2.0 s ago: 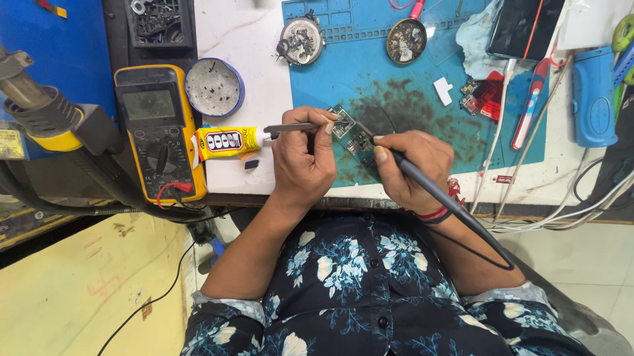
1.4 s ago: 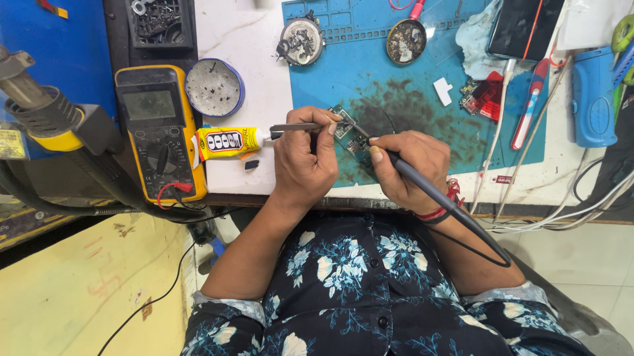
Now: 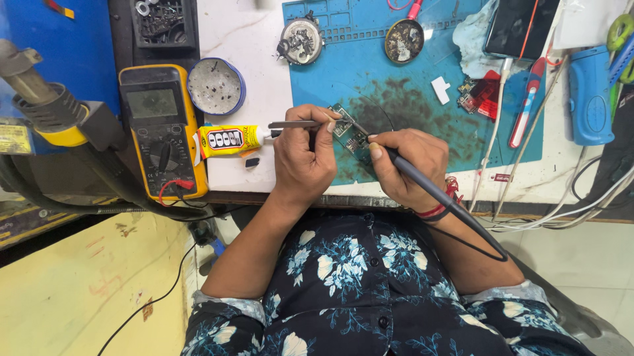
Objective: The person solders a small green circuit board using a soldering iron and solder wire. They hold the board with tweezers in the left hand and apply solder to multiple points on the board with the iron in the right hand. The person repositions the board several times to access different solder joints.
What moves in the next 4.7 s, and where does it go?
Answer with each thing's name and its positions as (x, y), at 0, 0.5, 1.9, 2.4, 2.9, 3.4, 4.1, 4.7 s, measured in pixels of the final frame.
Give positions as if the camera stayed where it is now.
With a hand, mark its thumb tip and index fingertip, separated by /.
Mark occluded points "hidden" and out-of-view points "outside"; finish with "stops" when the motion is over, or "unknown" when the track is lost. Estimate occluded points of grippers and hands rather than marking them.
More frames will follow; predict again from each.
right hand: (372, 144)/(377, 140) (372, 144)/(375, 138) (368, 149)/(372, 142) (368, 149)/(371, 142) (378, 140)/(390, 128) (366, 148)/(380, 138) stops

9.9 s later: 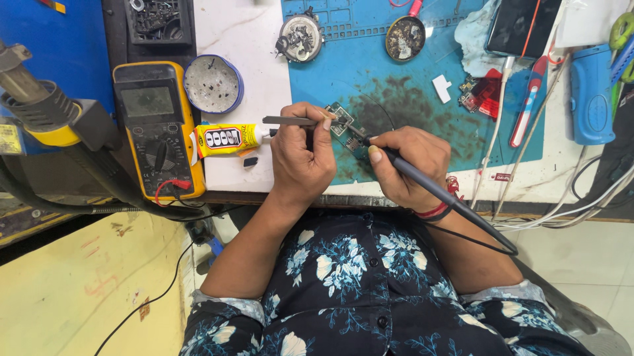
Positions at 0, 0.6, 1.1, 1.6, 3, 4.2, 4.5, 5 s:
grey soldering iron: (416, 173) (418, 172) (417, 174) (407, 167) (384, 163) (431, 163) (431, 165) (423, 165)
metal tweezers: (294, 121) (294, 120) (292, 119) (292, 119) (192, 102) (289, 130) stops
left hand: (326, 119)/(317, 115) (325, 119)/(316, 114) (324, 119)/(314, 113) (324, 118)/(313, 112) (213, 87)/(207, 84) (325, 125)/(318, 121) stops
right hand: (372, 146)/(378, 141) (373, 144)/(379, 140) (375, 142)/(378, 140) (375, 130)/(380, 121) (350, 145)/(364, 120) (384, 134)/(387, 128) (381, 135)/(384, 131) (376, 138)/(379, 132)

